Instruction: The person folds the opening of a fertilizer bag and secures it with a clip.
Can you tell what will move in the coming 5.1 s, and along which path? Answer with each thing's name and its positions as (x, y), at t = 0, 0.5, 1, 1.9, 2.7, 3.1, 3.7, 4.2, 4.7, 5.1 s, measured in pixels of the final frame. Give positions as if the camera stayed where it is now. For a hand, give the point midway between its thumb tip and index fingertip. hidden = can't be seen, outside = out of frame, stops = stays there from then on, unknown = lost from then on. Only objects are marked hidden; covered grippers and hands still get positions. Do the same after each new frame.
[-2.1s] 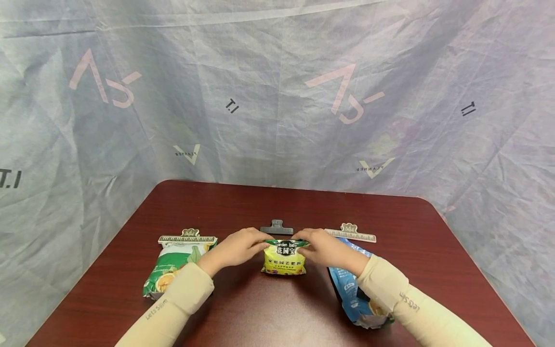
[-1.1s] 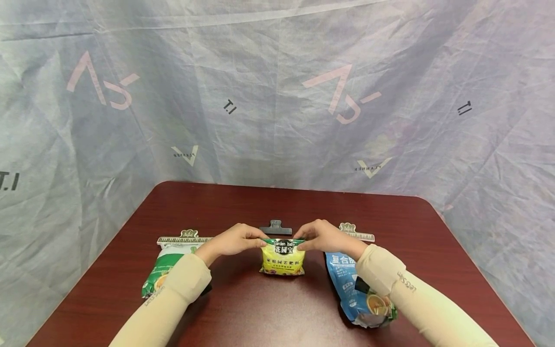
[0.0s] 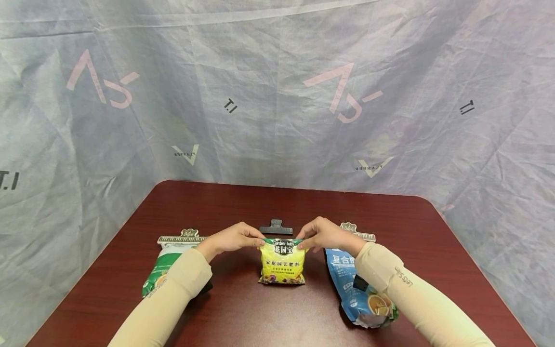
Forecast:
left hand: (266, 246) (266, 245) (266, 245) (269, 230) (273, 219) (276, 222) stops

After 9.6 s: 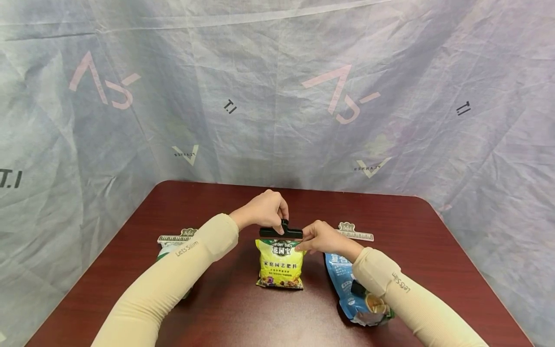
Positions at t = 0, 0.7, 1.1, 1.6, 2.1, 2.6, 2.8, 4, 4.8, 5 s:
black bag clip: (282, 231) (278, 234) (278, 235) (278, 236) (277, 238) stops
left hand: (285, 229) (282, 230) (283, 232) (283, 233) (280, 235) stops
right hand: (305, 248) (294, 241) (292, 243) (291, 244) (290, 244) (291, 243) (293, 241) (301, 237) (307, 232) (309, 232)

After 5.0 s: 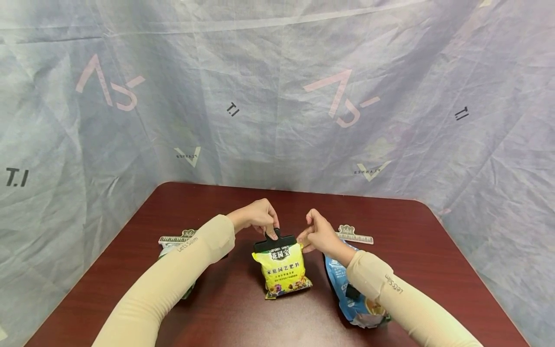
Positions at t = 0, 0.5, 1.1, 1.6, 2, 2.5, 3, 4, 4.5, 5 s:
yellow fertilizer bag: (282, 269) (283, 268) (280, 258) (279, 251) (280, 247) (280, 247) (280, 247) stops
black bag clip: (276, 241) (276, 241) (277, 233) (278, 228) (279, 224) (280, 226) (280, 228) stops
left hand: (278, 235) (279, 236) (282, 228) (283, 223) (284, 222) (285, 223) (286, 226) stops

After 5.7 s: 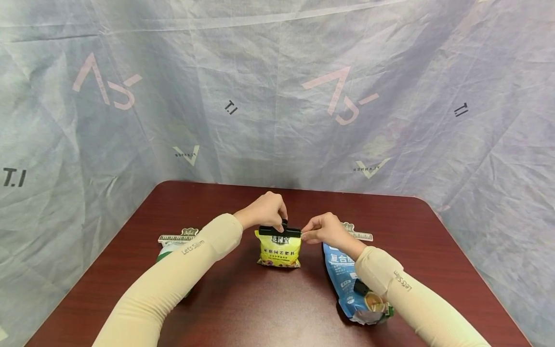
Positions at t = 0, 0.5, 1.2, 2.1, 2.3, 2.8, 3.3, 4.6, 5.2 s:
yellow fertilizer bag: (279, 250) (279, 249) (279, 250) (279, 249) (280, 249) (279, 249) (280, 249) (274, 257) (266, 266)
black bag clip: (281, 230) (280, 231) (280, 232) (280, 230) (279, 230) (279, 230) (279, 230) (274, 234) (268, 240)
left hand: (286, 227) (286, 228) (284, 229) (277, 224) (270, 222) (260, 234) (260, 234) (252, 240) (244, 245)
right hand: (303, 237) (303, 236) (302, 237) (302, 236) (302, 237) (302, 236) (302, 237) (297, 238) (292, 246)

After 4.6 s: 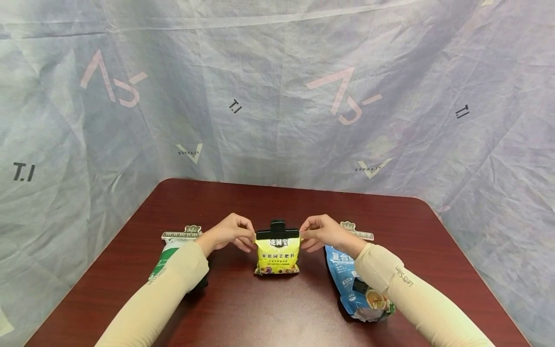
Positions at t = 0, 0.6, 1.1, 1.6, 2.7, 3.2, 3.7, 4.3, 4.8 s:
yellow fertilizer bag: (277, 254) (270, 263) (267, 273) (266, 274) (267, 271) stops
black bag clip: (277, 232) (271, 238) (270, 246) stops
left hand: (255, 238) (247, 243) (246, 250) (245, 249) (249, 247) stops
right hand: (300, 236) (296, 244) (294, 254) (293, 255) (290, 250) stops

